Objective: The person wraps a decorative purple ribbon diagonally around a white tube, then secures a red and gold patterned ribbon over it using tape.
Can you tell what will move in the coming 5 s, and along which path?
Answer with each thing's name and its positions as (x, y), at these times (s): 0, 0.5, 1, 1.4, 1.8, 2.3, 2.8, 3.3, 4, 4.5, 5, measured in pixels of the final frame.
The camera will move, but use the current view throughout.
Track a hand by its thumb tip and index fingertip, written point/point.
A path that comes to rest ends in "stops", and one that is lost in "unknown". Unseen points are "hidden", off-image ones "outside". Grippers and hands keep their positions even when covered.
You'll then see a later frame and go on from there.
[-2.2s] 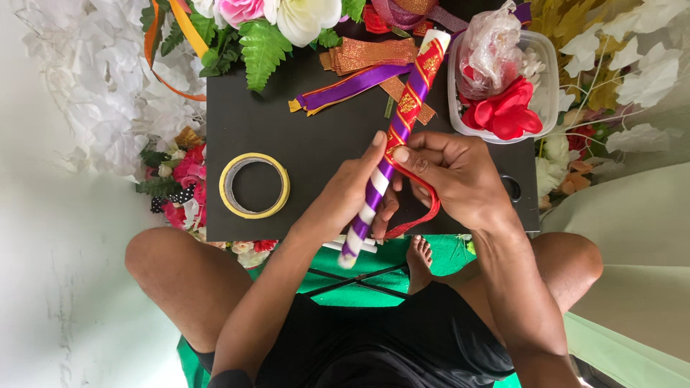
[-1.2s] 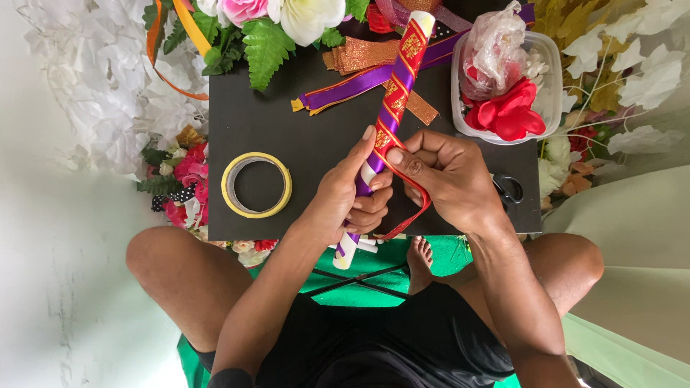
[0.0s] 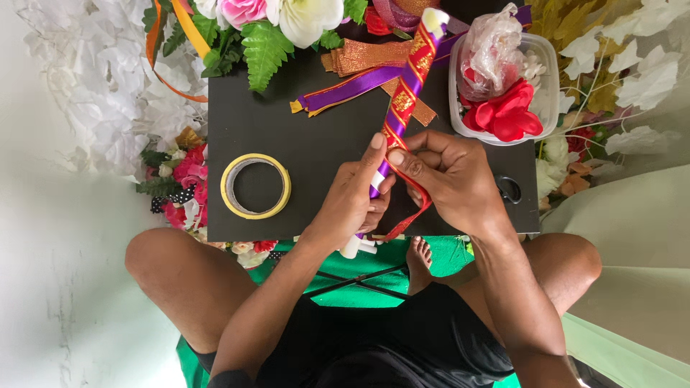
white tube wrapped in purple ribbon: (394, 131) (384, 130) (392, 139) (398, 136) (402, 122) (394, 123) (397, 126) (415, 119) (395, 116) (398, 118) (394, 127)
left hand: (378, 137)/(388, 193) (362, 129)/(373, 187) (363, 135)/(372, 198) (375, 134)/(395, 196) (381, 138)/(390, 192) (372, 127)/(380, 189) (369, 134)/(379, 194) (388, 139)/(409, 195) (373, 131)/(383, 190) (370, 133)/(381, 193) (365, 136)/(372, 199)
right hand: (394, 155)/(389, 158) (394, 160)/(394, 167) (394, 167)/(386, 159) (401, 162)/(392, 165) (399, 153)/(391, 160) (397, 155)/(397, 168) (394, 160)/(389, 158) (413, 151)/(404, 153) (401, 154)/(399, 161) (398, 157)/(401, 165) (391, 163)/(385, 166)

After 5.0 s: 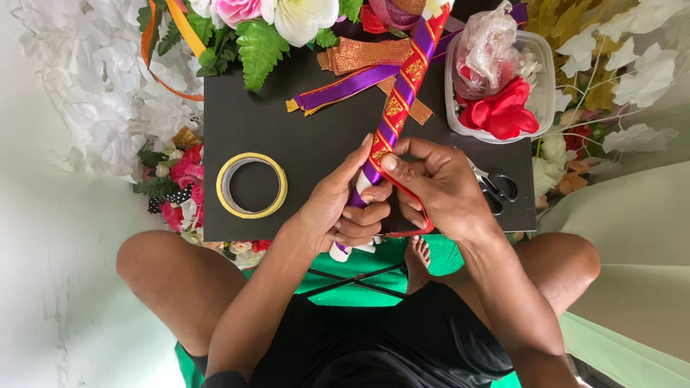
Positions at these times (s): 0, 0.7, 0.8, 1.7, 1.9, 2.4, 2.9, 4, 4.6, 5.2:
white tube wrapped in purple ribbon: (390, 125) (376, 117) (348, 112) (395, 113) (393, 112) (395, 116) (406, 109) (396, 106) (397, 106) (403, 100)
red and gold patterned ribbon: (385, 157) (367, 166) (354, 166) (388, 158) (387, 156) (386, 162) (395, 148) (388, 149) (386, 152) (393, 140)
left hand: (361, 135)/(368, 197) (349, 153)/(362, 207) (325, 143)/(342, 199) (367, 148)/(377, 203) (362, 146)/(375, 199) (362, 141)/(374, 201) (377, 136)/(398, 192) (361, 130)/(378, 186) (363, 130)/(375, 189) (377, 134)/(387, 187)
right hand: (387, 161)/(381, 164) (367, 173)/(363, 174) (363, 186)/(361, 190) (388, 168)/(388, 177) (385, 162)/(390, 175) (386, 166)/(383, 150) (398, 149)/(391, 163) (388, 153)/(392, 162) (387, 152)/(382, 164) (393, 145)/(387, 154)

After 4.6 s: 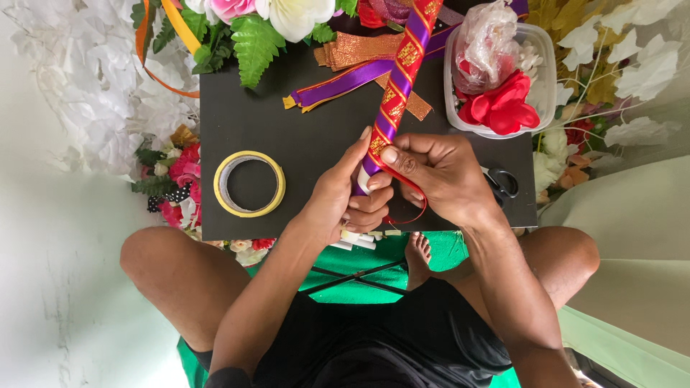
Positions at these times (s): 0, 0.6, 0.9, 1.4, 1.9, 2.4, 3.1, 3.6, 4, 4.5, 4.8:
white tube wrapped in purple ribbon: (394, 101) (399, 95) (389, 92) (392, 97) (403, 99) (396, 96) (395, 99) (412, 88) (394, 91) (393, 95) (402, 95)
red and gold patterned ribbon: (383, 149) (390, 136) (385, 142) (383, 147) (390, 145) (389, 141) (384, 150) (395, 139) (385, 145) (383, 149) (391, 154)
left hand: (360, 127)/(372, 186) (374, 130)/(385, 184) (363, 125)/(375, 181) (357, 127)/(371, 187) (370, 126)/(397, 185) (371, 133)/(388, 182) (361, 128)/(372, 185) (372, 130)/(403, 179) (364, 133)/(383, 192) (358, 130)/(375, 189) (368, 134)/(393, 192)
right hand: (383, 149)/(379, 160) (390, 141)/(384, 150) (385, 147)/(382, 154) (387, 151)/(389, 156) (391, 149)/(387, 158) (384, 147)/(380, 147) (384, 153)/(380, 148) (391, 144)/(387, 154) (369, 153)/(366, 158) (383, 154)/(386, 157) (377, 165)/(376, 168)

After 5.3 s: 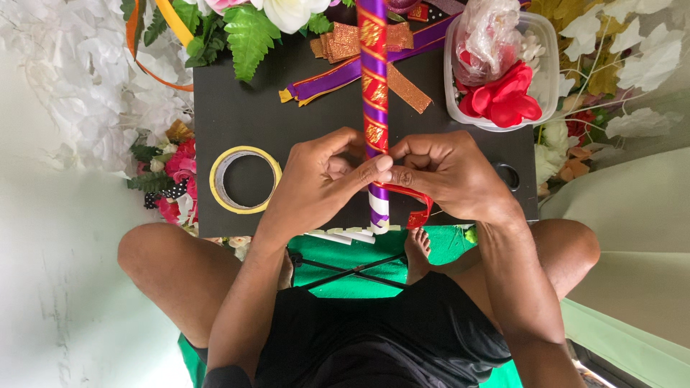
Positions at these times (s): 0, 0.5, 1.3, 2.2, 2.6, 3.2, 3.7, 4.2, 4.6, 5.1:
white tube wrapped in purple ribbon: (375, 99) (309, 90) (279, 85) (301, 84) (296, 80) (287, 84) (306, 79) (294, 87) (297, 110) (303, 120)
red and gold patterned ribbon: (377, 145) (361, 151) (327, 134) (364, 129) (349, 130) (352, 134) (383, 131) (392, 131) (390, 133) (394, 128)
left hand: (384, 162)/(378, 152) (327, 124)/(334, 115) (297, 113)/(305, 97) (330, 119)/(337, 108) (316, 108)/(324, 104) (332, 119)/(335, 107) (359, 126)/(353, 115) (364, 118)/(365, 110) (341, 115)/(355, 135) (355, 126)/(355, 130)
right hand: (381, 176)/(380, 171) (388, 192)/(394, 192) (401, 173)/(338, 213) (376, 149)/(375, 123) (407, 111)/(349, 136) (390, 141)/(331, 162) (380, 138)/(373, 136) (379, 130)/(382, 126) (374, 134)/(377, 125) (377, 130)/(379, 130)

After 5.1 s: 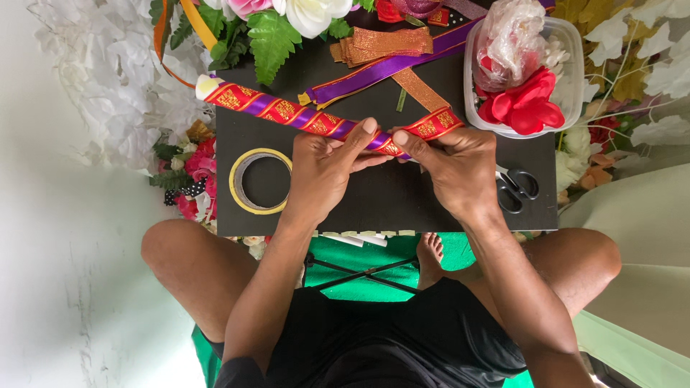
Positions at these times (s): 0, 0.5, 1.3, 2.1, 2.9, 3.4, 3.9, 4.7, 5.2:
white tube wrapped in purple ribbon: (321, 124) (334, 126) (327, 127) (328, 132) (329, 135) (332, 137) (332, 139) (329, 145) (336, 136)
red and gold patterned ribbon: (412, 134) (416, 135) (417, 136) (421, 134) (422, 133) (425, 133) stops
left hand: (373, 132)/(372, 135) (381, 122)/(376, 132) (384, 123)/(379, 129) (386, 134)/(379, 136) (384, 135)/(381, 137) (386, 132)/(384, 140) (388, 136)/(389, 138) (393, 146)/(390, 144) (394, 130)/(389, 139)
right hand: (395, 135)/(397, 136) (399, 132)/(399, 135) (401, 138)/(400, 134) (403, 136)/(407, 139) (403, 137)/(405, 140) (404, 136)/(408, 139) (412, 136)/(414, 134) (410, 140)/(408, 141) (412, 132)/(412, 137)

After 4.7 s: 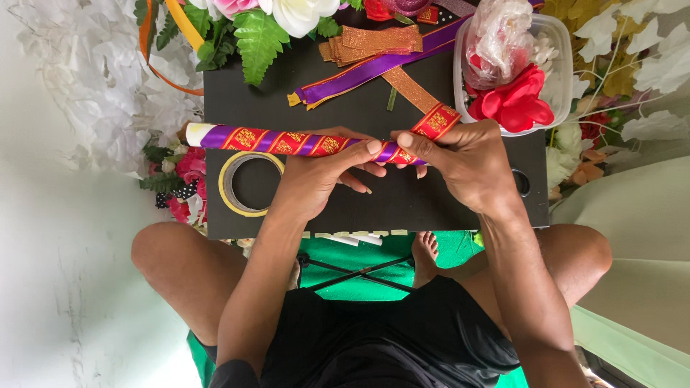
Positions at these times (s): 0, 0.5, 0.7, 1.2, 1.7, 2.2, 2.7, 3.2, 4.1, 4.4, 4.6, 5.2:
left hand: (382, 146)/(380, 144) (383, 130)/(379, 138) (379, 140)/(379, 135) (382, 129)/(385, 144) (381, 143)/(379, 141) (387, 137)/(383, 144) (390, 146)/(385, 141) (382, 131)/(378, 136) (384, 143)/(379, 139) (385, 147)/(380, 137) (386, 131)/(389, 136) (388, 143)/(381, 146)
right hand: (400, 139)/(398, 141) (402, 131)/(402, 137) (397, 134)/(397, 137) (402, 136)/(401, 135) (399, 136)/(398, 139) (395, 135)/(395, 133) (399, 138)/(396, 139) (395, 136)/(394, 129) (398, 131)/(395, 146) (401, 133)/(397, 146) (408, 125)/(405, 146) (414, 134)/(414, 153)

